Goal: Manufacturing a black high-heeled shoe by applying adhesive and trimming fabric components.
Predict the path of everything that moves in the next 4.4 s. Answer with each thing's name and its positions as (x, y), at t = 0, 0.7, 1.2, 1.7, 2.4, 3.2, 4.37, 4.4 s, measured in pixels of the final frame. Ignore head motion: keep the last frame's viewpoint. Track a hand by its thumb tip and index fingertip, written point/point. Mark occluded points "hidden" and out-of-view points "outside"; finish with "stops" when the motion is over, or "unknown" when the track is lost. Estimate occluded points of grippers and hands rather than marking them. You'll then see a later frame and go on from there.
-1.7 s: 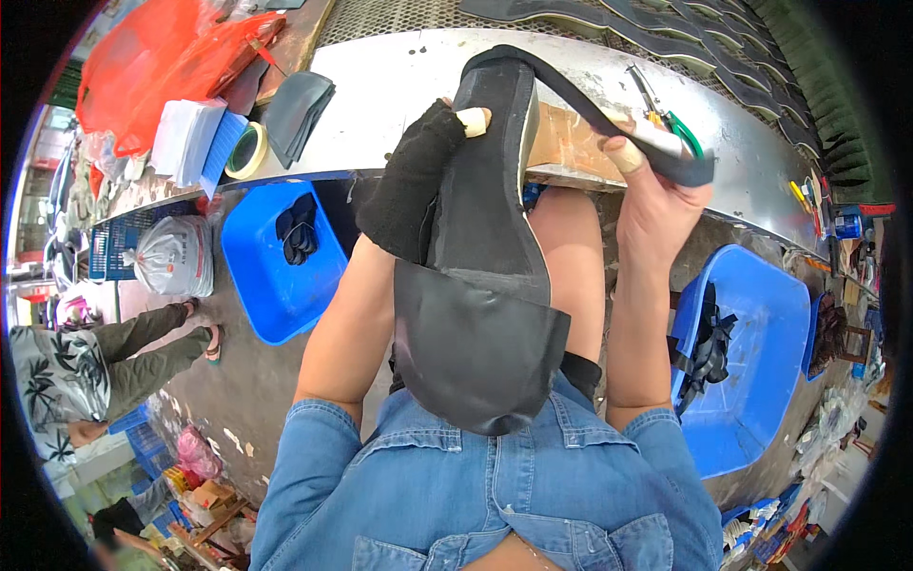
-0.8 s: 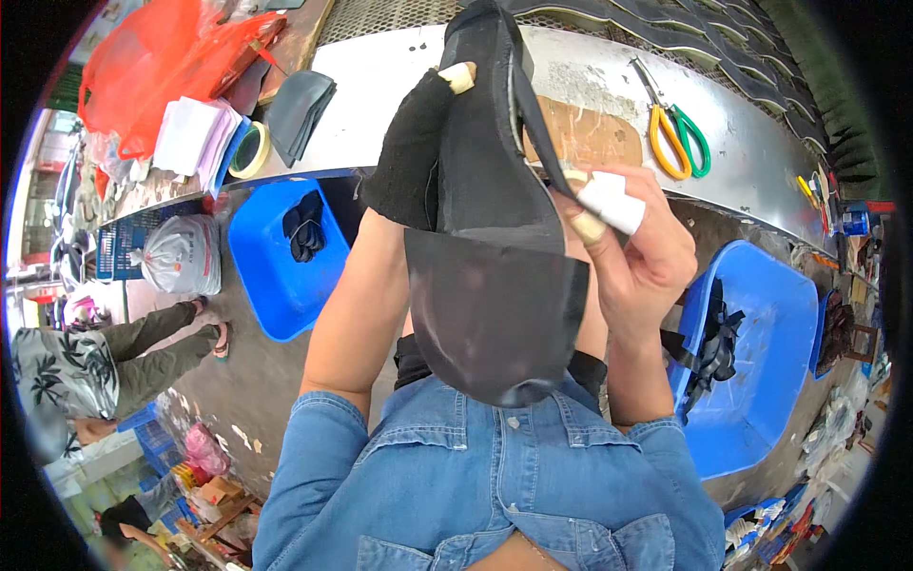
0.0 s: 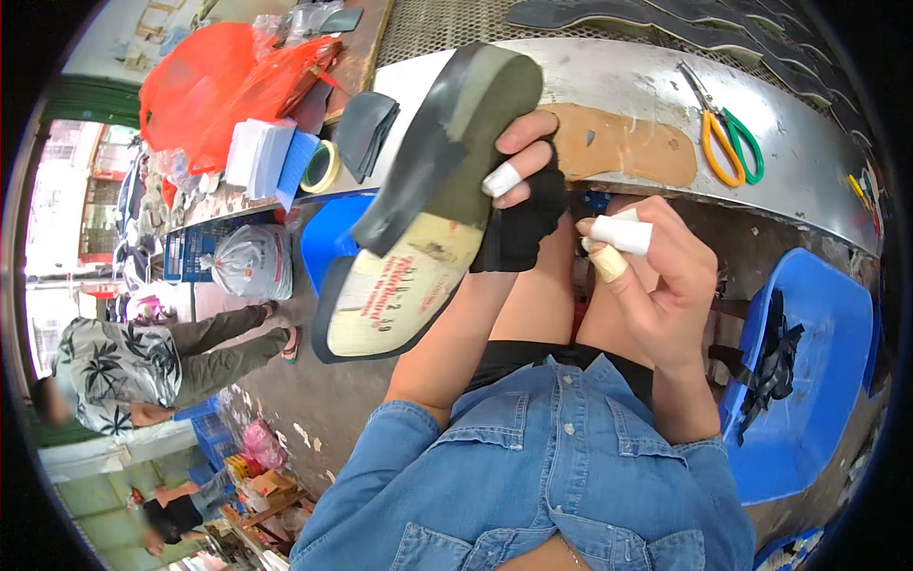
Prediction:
black high-heeled shoe sole with leather wrapping: (432, 207) (539, 179) (597, 137) (610, 148) (570, 165) (551, 229) (592, 272) (592, 273)
left hand: (476, 115)/(491, 122) (485, 90)/(477, 81) (506, 177)/(489, 148) (479, 145)/(501, 139) (585, 178)/(588, 163) (558, 170)/(574, 195) (604, 197)/(603, 213) (605, 197)/(602, 212)
right hand: (597, 251)/(596, 223) (609, 258)/(620, 195) (639, 207)/(646, 176) (658, 231)/(656, 193) (669, 197)/(664, 160) (722, 148)/(719, 131) (726, 183)/(737, 164) (723, 190)/(735, 169)

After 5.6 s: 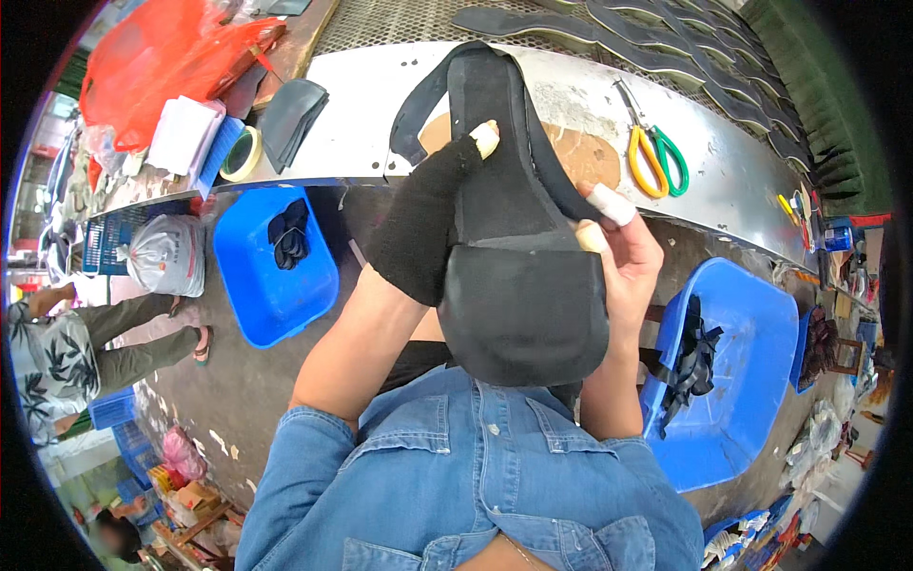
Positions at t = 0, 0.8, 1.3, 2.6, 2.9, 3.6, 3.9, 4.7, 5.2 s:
black high-heeled shoe sole with leather wrapping: (511, 214) (496, 235) (501, 263) (506, 291) (510, 289) (515, 256) (531, 253) (514, 224) (514, 227)
left hand: (486, 134)/(513, 141) (498, 248)/(497, 190) (484, 299)/(502, 229) (518, 261)/(531, 240) (530, 256)/(534, 237) (530, 203)/(543, 201) (537, 185)/(549, 187) (470, 125)/(508, 138) (463, 124)/(509, 142)
right hand: (580, 224)/(583, 191) (573, 275)/(566, 217) (604, 218)/(590, 168) (631, 167)/(617, 145) (629, 167)/(611, 144) (637, 194)/(628, 182) (595, 204)/(605, 179) (575, 239)/(574, 220) (589, 269)/(592, 244)

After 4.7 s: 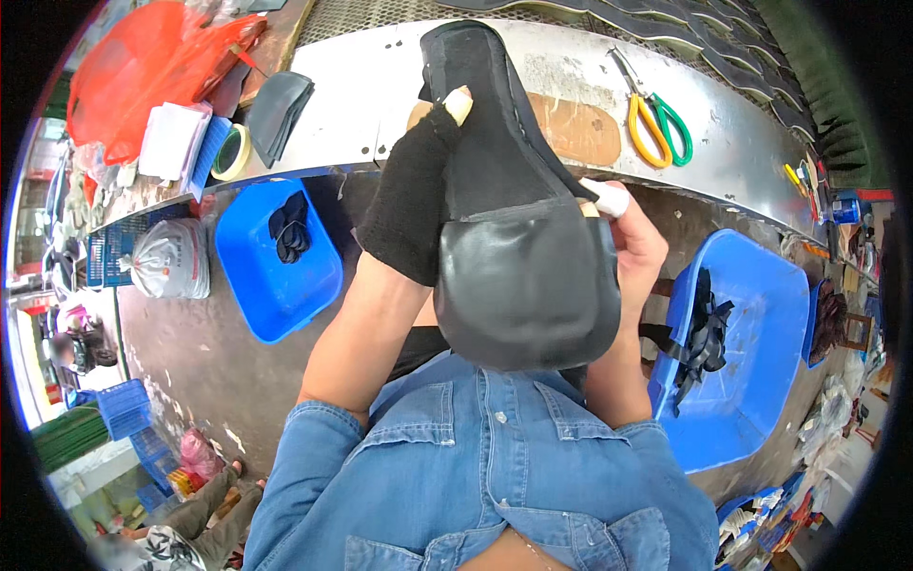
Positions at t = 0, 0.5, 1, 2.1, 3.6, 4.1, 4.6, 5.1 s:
black high-heeled shoe sole with leather wrapping: (506, 200) (504, 204) (483, 174) (508, 211) (471, 156) (468, 169) (488, 165) (477, 160)
left hand: (451, 99)/(495, 111) (442, 99)/(496, 115) (432, 102)/(467, 103) (506, 165)/(511, 133) (456, 110)/(455, 87) (468, 115)/(467, 97) (501, 130)/(473, 87) (473, 112)/(463, 82)
right hand: (573, 212)/(570, 192) (588, 245)/(590, 217) (590, 241)/(588, 220) (568, 243)/(577, 221) (560, 207)/(565, 173) (564, 240)/(565, 225) (554, 220)/(563, 195) (554, 247)/(559, 228)

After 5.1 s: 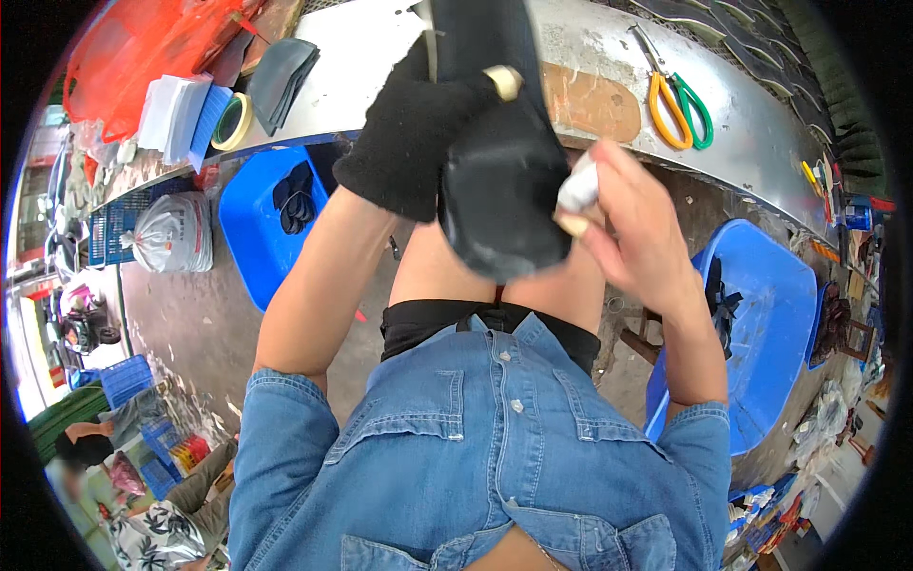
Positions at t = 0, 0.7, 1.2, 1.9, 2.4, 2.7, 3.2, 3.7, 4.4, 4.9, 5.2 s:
black high-heeled shoe sole with leather wrapping: (496, 126) (478, 71) (428, 52) (398, 63) (386, 55) (398, 71) (427, 71) (431, 72) (524, 113) (516, 126) (516, 120)
left hand: (494, 74)/(483, 44) (482, 48)/(460, 17) (463, 65)/(431, 27) (403, 73)/(360, 25) (409, 43)/(365, 12) (381, 50)/(340, 27) (403, 58)/(359, 25) (427, 45)/(407, 9) (531, 218)/(513, 133) (503, 199)/(513, 152) (494, 182)/(502, 149)
right hand: (575, 222)/(581, 203) (520, 170)/(523, 154) (531, 146)/(541, 138) (610, 113)/(609, 67) (485, 190)/(497, 128) (557, 115)/(564, 107) (630, 126)/(630, 112) (602, 120)/(573, 99) (549, 152)/(552, 148) (544, 167)/(545, 130) (548, 154)/(550, 134)

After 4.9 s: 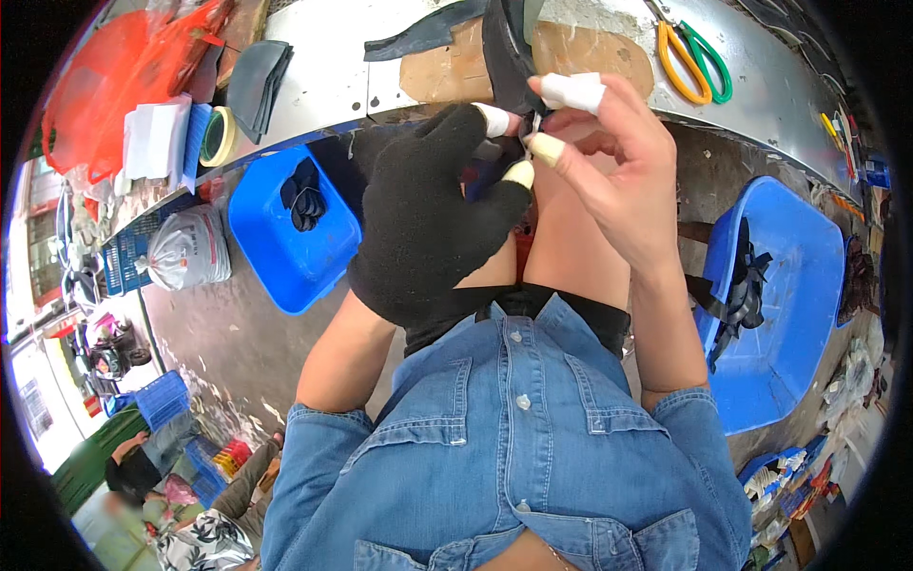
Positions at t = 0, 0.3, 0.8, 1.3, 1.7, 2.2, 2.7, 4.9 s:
black high-heeled shoe sole with leather wrapping: (514, 93) (512, 86) (513, 86) (522, 88) (537, 90) (540, 101) (535, 105) (540, 138)
left hand: (509, 179)/(514, 123) (497, 160)/(501, 122) (506, 147)/(507, 128) (531, 157)/(526, 139) (556, 153)/(540, 145) (548, 165)/(543, 158) (543, 178)/(539, 168) (535, 205)/(527, 202)
right hand: (553, 137)/(549, 94) (556, 121)/(554, 98) (559, 128)/(573, 122) (566, 131)/(574, 118) (579, 133)/(582, 109) (578, 163)/(583, 141) (559, 158)/(564, 153) (556, 190)/(548, 178)

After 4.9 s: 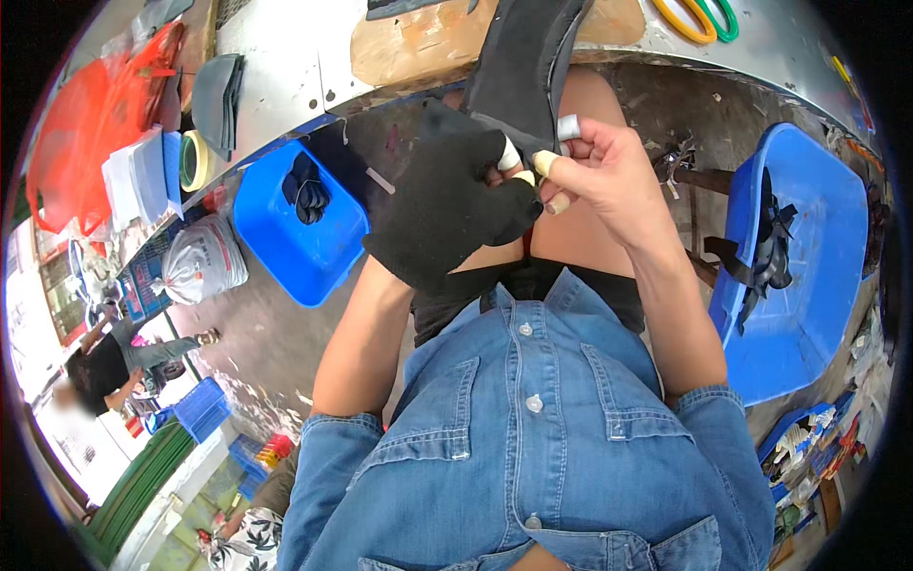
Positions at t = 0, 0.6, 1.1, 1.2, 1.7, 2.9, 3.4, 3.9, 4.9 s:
black high-heeled shoe sole with leather wrapping: (516, 103) (546, 92) (514, 85) (504, 79) (454, 51) (416, 79) (462, 112) (442, 103) (318, 128)
left hand: (522, 182)/(512, 179) (506, 168)/(501, 107) (516, 170)/(507, 89) (522, 170)/(512, 107) (484, 110)/(451, 74) (472, 108)/(471, 82) (493, 170)/(497, 111) (499, 163)/(497, 96) (445, 212)/(457, 129)
right hand: (544, 161)/(534, 147) (567, 159)/(558, 125) (586, 128)/(584, 63) (582, 122)/(584, 65) (575, 135)/(583, 86) (567, 162)/(565, 123) (557, 62)/(549, 48) (596, 106)/(586, 72) (459, 184)/(440, 132)

